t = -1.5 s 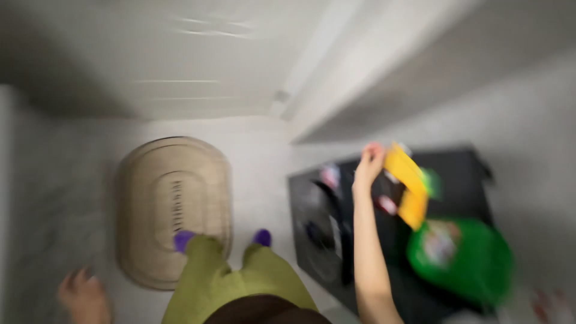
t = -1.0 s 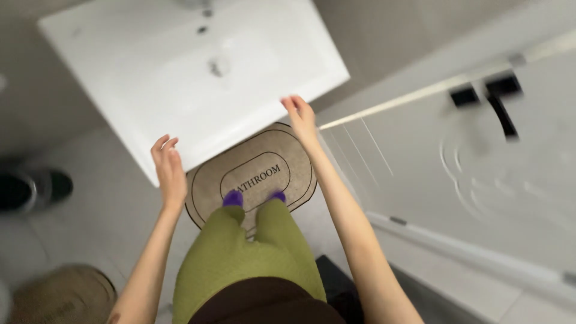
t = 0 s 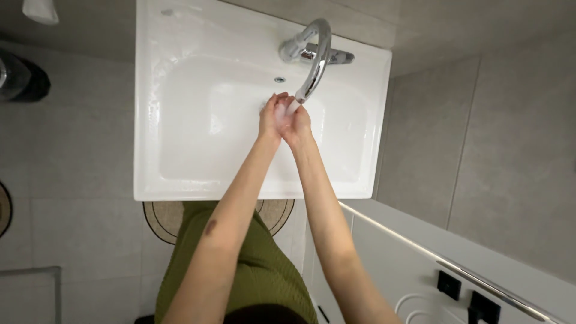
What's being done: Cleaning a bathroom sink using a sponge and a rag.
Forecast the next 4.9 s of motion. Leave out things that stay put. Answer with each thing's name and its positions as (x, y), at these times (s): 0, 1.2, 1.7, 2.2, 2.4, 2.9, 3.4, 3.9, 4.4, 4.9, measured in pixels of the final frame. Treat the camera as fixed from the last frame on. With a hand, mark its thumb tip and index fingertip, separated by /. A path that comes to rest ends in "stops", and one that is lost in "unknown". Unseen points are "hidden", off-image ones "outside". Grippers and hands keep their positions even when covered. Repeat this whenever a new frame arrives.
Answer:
left hand: (274, 95)/(286, 95) (302, 90)/(304, 84) (296, 87)/(301, 85) (292, 93)/(297, 89) (289, 100)/(298, 91) (290, 105)/(298, 97) (293, 107)/(300, 107) (324, 77)/(336, 75) (260, 117)/(266, 117) (299, 91)/(304, 89)
right hand: (293, 101)/(288, 99) (317, 102)/(313, 92) (312, 104)/(308, 92) (307, 108)/(302, 98) (308, 109)/(304, 99) (306, 114)/(303, 105) (307, 111)/(303, 106) (345, 74)/(335, 72) (275, 118)/(272, 119) (329, 77)/(314, 77)

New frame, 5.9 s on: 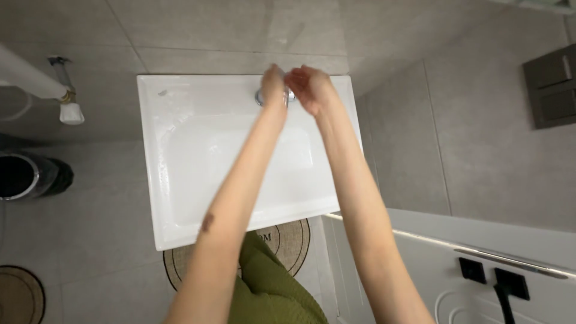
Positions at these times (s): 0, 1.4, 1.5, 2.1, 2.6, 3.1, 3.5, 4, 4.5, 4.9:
left hand: (272, 63)/(278, 62) (261, 100)/(263, 97) (255, 124)/(263, 125) (245, 125)/(253, 123) (251, 108)/(261, 103) (250, 138)/(257, 135) (255, 98)/(263, 97) (245, 138)/(255, 132) (237, 133)/(244, 133) (274, 107)/(279, 90)
right hand: (306, 66)/(292, 66) (315, 100)/(303, 103) (301, 122)/(291, 125) (262, 126)/(258, 125) (301, 99)/(295, 110) (268, 137)/(263, 138) (279, 101)/(272, 103) (292, 138)/(283, 141) (252, 134)/(248, 135) (282, 112)/(294, 96)

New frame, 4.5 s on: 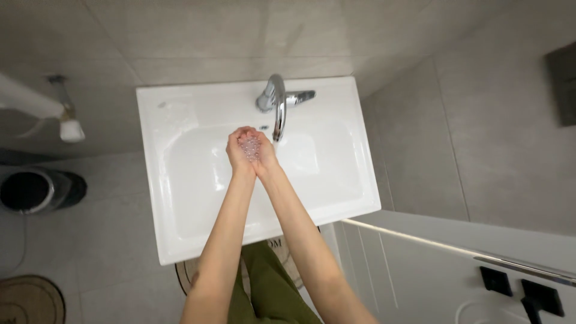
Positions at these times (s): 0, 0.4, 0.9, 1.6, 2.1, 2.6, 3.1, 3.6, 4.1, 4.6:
left hand: (240, 129)/(247, 129) (272, 100)/(277, 84) (235, 123)/(249, 121) (204, 169)/(215, 169) (151, 175)/(166, 175) (141, 175)/(158, 175) (135, 180)/(153, 179) (123, 184)/(143, 182) (111, 191)/(133, 189) (99, 221)/(120, 214)
right hand: (255, 130)/(251, 131) (281, 106)/(292, 89) (268, 60)/(264, 68) (268, 129)/(258, 127) (272, 128)/(260, 125) (275, 122)/(261, 118) (268, 126)/(253, 129) (278, 129)/(271, 130) (177, 152)/(168, 160) (285, 123)/(285, 127)

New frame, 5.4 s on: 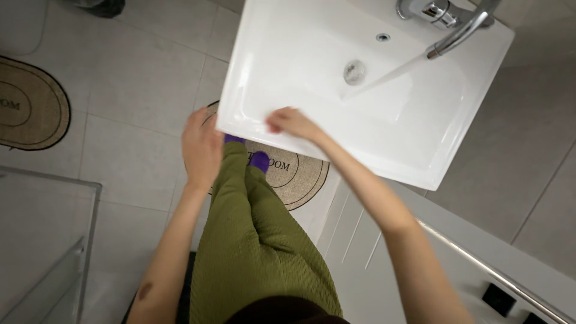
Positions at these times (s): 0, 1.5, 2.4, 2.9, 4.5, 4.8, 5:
left hand: (220, 126)/(214, 115) (317, 131)/(313, 121) (391, 62)/(400, 59) (418, 111)/(417, 112) (418, 139)/(406, 139) (373, 127)/(368, 130) (354, 84)/(350, 91)
right hand: (268, 117)/(267, 124) (315, 128)/(305, 139) (403, 63)/(395, 62) (463, 116)/(450, 115) unknown

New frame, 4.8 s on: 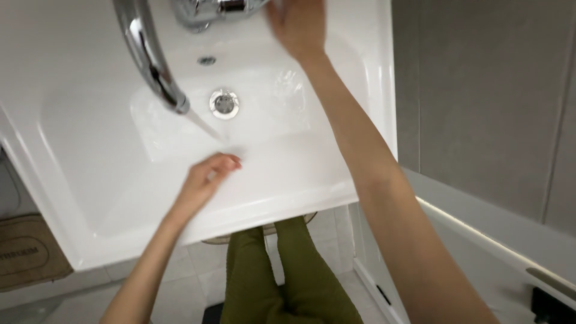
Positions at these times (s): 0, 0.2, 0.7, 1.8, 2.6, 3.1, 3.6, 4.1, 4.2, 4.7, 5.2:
left hand: (232, 165)/(240, 165) (175, 132)/(194, 131) (178, 106)/(187, 102) (180, 76)/(191, 64) (165, 84)/(178, 79) (191, 75)/(207, 69) (338, 4)/(349, 2) (276, 129)/(284, 123) (217, 120)/(238, 116) (203, 99)/(215, 92) (372, 112)/(380, 108)
right hand: (268, 1)/outside (211, 86)/(203, 44) (202, 93)/(189, 95) (225, 83)/(212, 72) (210, 95)/(197, 84) (231, 85)/(220, 78) outside (316, 120)/(314, 118) (253, 114)/(254, 111) (269, 103)/(256, 103) (385, 109)/(374, 114)

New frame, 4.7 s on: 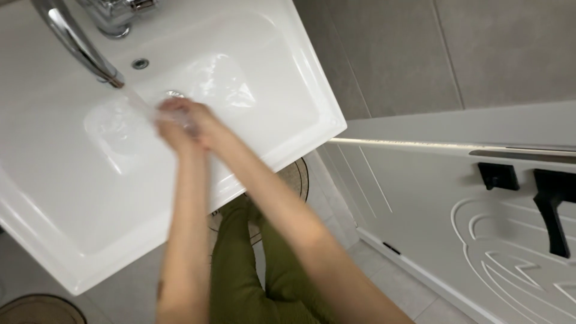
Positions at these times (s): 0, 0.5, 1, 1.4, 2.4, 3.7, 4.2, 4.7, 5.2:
left hand: (165, 113)/(175, 105) (320, 81)/(326, 76) (218, 165)/(231, 158) (149, 209)/(169, 196) (122, 221)/(122, 215) (123, 215)/(124, 210) (122, 214)/(124, 209) (127, 217)/(128, 215) (129, 218)/(129, 214)
right hand: (226, 98)/(215, 102) (329, 75)/(321, 82) (329, 147)/(335, 126) (219, 195)/(229, 180) (327, 101)/(322, 111) (246, 174)/(249, 177) (218, 71)/(218, 87) (208, 230)/(218, 191) (276, 145)/(278, 134)

